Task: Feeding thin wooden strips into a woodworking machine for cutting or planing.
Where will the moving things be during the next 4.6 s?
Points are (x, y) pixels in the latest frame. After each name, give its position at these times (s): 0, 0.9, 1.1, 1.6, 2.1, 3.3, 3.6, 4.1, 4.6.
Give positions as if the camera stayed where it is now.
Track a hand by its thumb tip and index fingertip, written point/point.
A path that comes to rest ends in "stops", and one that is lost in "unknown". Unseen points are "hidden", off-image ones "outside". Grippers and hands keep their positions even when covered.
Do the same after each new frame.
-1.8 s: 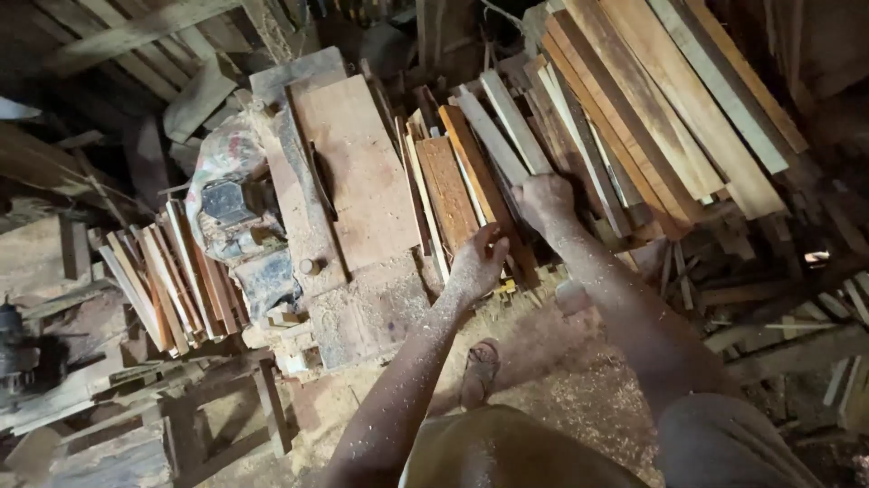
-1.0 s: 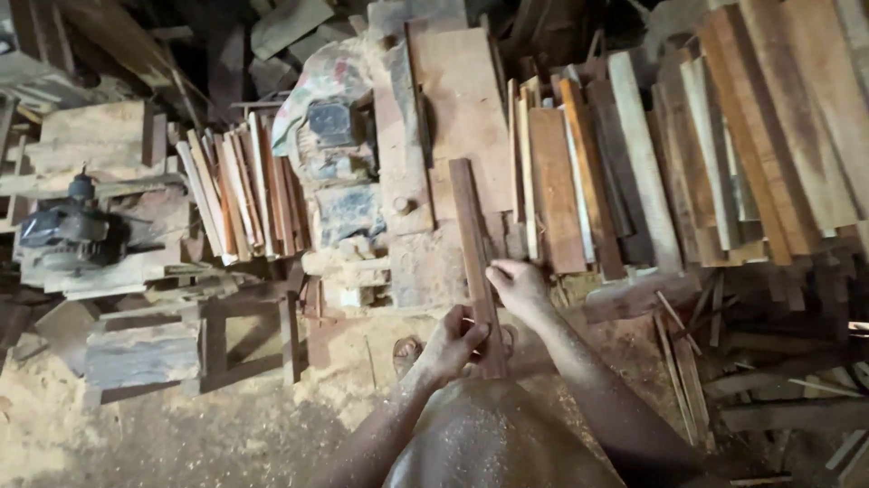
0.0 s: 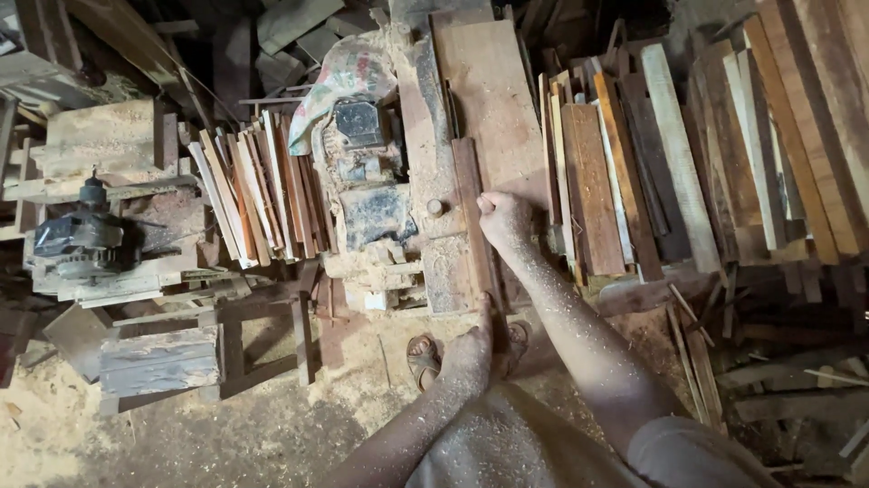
gray-brown wooden strip: (477, 237) (471, 191) (468, 176) (464, 151) (500, 293) (483, 243) (477, 213) (469, 167) (484, 242)
left hand: (483, 348)/(484, 304) (502, 306)/(476, 246) (498, 291)/(474, 233) (473, 245)/(471, 201) (494, 348)/(514, 383) (498, 358)/(487, 298) (486, 324)/(483, 269) (483, 269)/(477, 221) (506, 322)/(492, 310)
right hand: (479, 204)/(479, 201) (469, 211)/(478, 200) (471, 197)/(478, 186) (475, 175)/(478, 171) (491, 306)/(495, 279) (472, 217)/(477, 206) (473, 208)/(473, 201) (469, 196)/(475, 185) (488, 272)/(496, 268)

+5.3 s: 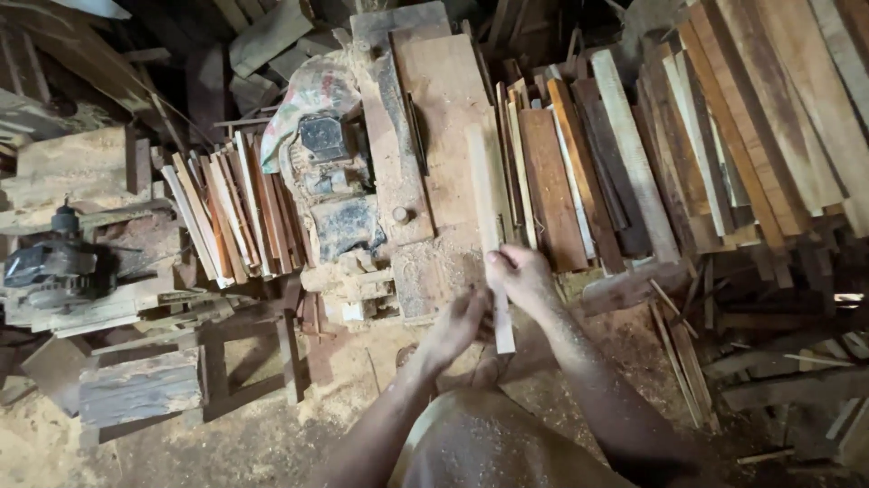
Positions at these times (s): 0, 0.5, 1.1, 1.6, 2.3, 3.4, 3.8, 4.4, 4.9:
gray-brown wooden strip: (490, 237) (444, 252) (442, 228) (433, 193) (422, 149) (452, 268) (444, 254) (429, 208) (420, 166)
left hand: (493, 286)/(505, 306) (465, 343)/(456, 329) (457, 355)/(451, 301) (459, 315)/(445, 258) (450, 253)/(437, 208) (493, 363)/(484, 363) (471, 376)/(451, 325) (464, 328)/(445, 274) (461, 278)/(438, 229)
right hand: (486, 259)/(489, 261) (426, 243)/(433, 238) (431, 207)/(441, 224) (441, 242)/(446, 236) (433, 189)/(436, 186) (435, 248)/(444, 239) (430, 228)/(437, 222) (427, 226)/(440, 219) (428, 210)/(437, 201)

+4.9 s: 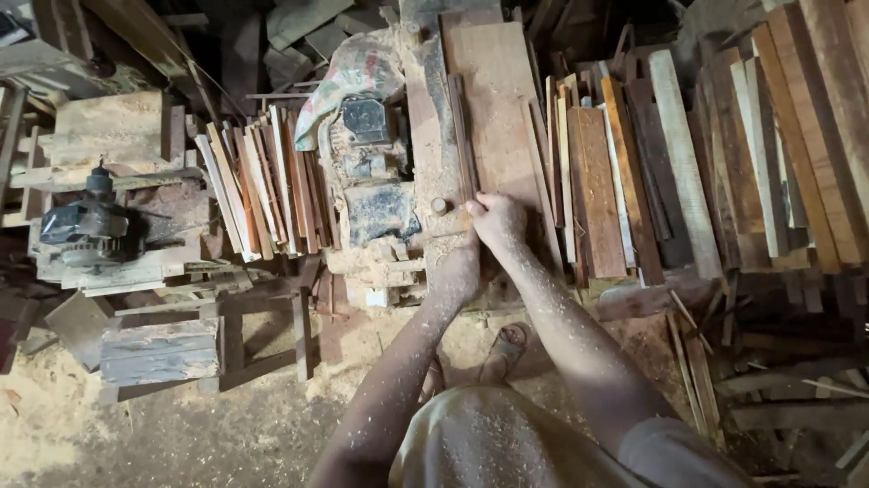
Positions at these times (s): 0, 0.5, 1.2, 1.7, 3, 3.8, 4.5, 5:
gray-brown wooden strip: (464, 156) (475, 202) (529, 216) (533, 204) (244, 178) (226, 180) hidden hidden
thin brown wooden slat: (542, 187) (542, 187) (542, 187) (545, 191) (284, 162) (264, 174) hidden hidden
thin gray wooden offcut: hidden hidden (561, 183) (562, 167) (562, 167) (562, 167) (561, 154) (558, 165)
left hand: (497, 274)/(477, 223) (496, 292)/(485, 287) (554, 295)/(540, 285) (573, 285)/(552, 282) (291, 249)/(272, 239) (268, 236)/(255, 230) (557, 239)/(550, 214) (659, 249)/(648, 227)
right hand: (467, 202)/(476, 194) (471, 265)/(486, 260) (564, 243)/(569, 238) (560, 253)/(568, 256) (306, 253)/(314, 254) (279, 242)/(280, 238) (565, 210)/(576, 192) (660, 210)/(696, 187)

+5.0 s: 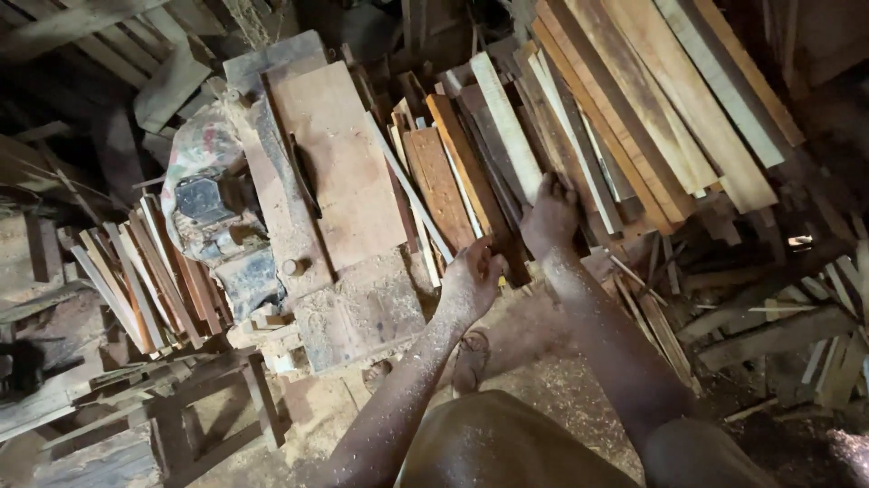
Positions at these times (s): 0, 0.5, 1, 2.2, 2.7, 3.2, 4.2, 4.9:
orange wooden plank: (468, 176) (470, 171) (424, 217) (372, 312) (361, 299) (352, 274) (323, 205) (350, 346)
left hand: (504, 259)/(494, 239) (480, 269)/(473, 252) (461, 323)/(446, 271) (409, 389)/(406, 376) (420, 404)/(411, 390) (388, 387)/(367, 329) (362, 291)/(333, 252) (338, 419)/(356, 454)
right hand: (522, 209)/(547, 179) (474, 229)/(497, 199) (439, 246)/(449, 244) (355, 299)/(366, 284) (348, 288)/(354, 272) (331, 260)/(343, 248) (335, 223)/(343, 212) (374, 328)/(360, 324)

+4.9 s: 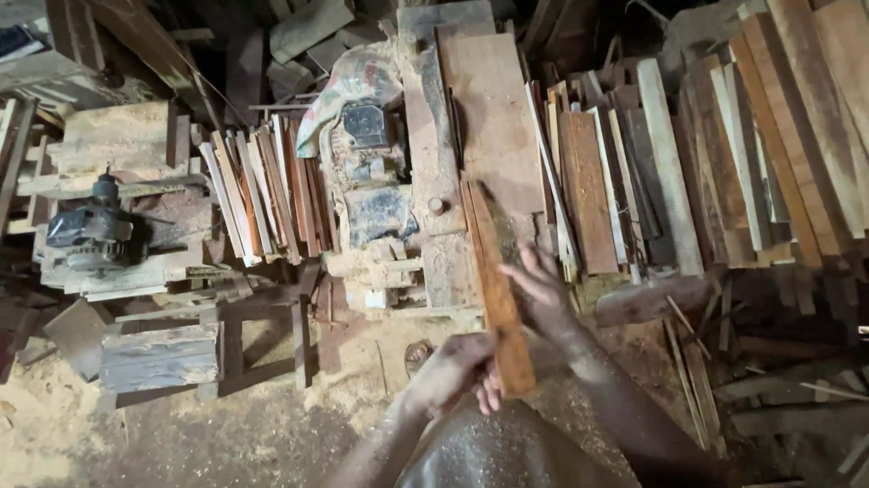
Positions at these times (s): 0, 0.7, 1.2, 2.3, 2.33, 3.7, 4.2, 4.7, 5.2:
orange wooden plank: (496, 282) (483, 255) (477, 247) (469, 177) (469, 175) (543, 308) (487, 265) (474, 248) (467, 206)
left hand: (494, 337)/(509, 371) (533, 373)/(511, 353) (474, 357)/(478, 300) (469, 275)/(469, 224) (467, 272)/(469, 223) (504, 281)/(513, 256) (512, 344)/(509, 351) (482, 354)/(478, 300) (498, 324)/(475, 258)
right hand: (507, 276)/(502, 266) (476, 233)/(486, 226) (476, 222)/(483, 212) (465, 188)/(478, 182) (464, 187)/(477, 180) (529, 279)/(514, 263) (482, 241)/(495, 230) (464, 223)/(471, 216) (459, 186)/(466, 181)

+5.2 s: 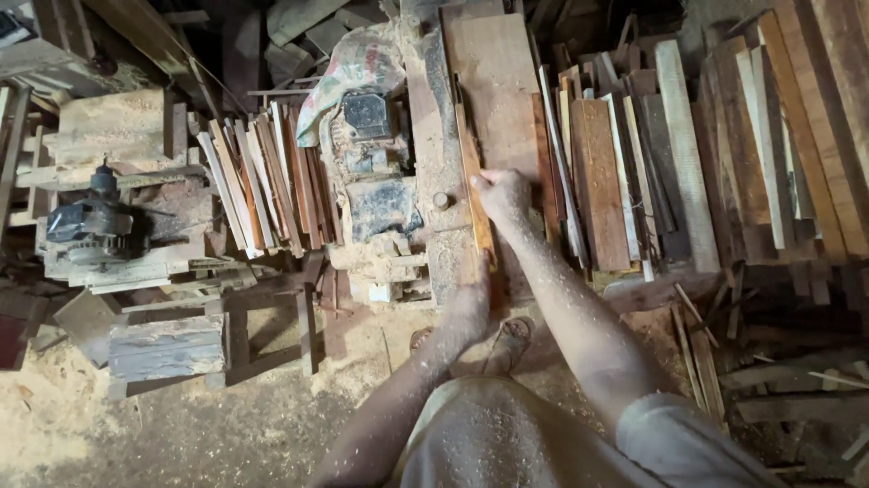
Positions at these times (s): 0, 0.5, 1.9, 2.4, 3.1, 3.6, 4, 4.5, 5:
orange wooden plank: (477, 201) (472, 170) (512, 295) (489, 247) (480, 230) (473, 185) (469, 152) (492, 251) (531, 184)
left hand: (509, 322)/(485, 255) (507, 285)/(480, 222) (510, 337)/(516, 397) (517, 341)/(510, 339) (494, 351)/(484, 296) (502, 307)/(484, 246) (487, 263)/(478, 210) (522, 352)/(500, 328) (549, 265)/(535, 266)
right hand: (467, 179)/(475, 174) (475, 210)/(481, 210) (503, 291)/(499, 269) (466, 243)/(487, 223) (462, 217)/(482, 210) (472, 204)/(479, 208) (475, 191)/(480, 189) (498, 291)/(510, 279) (590, 204)/(600, 196)

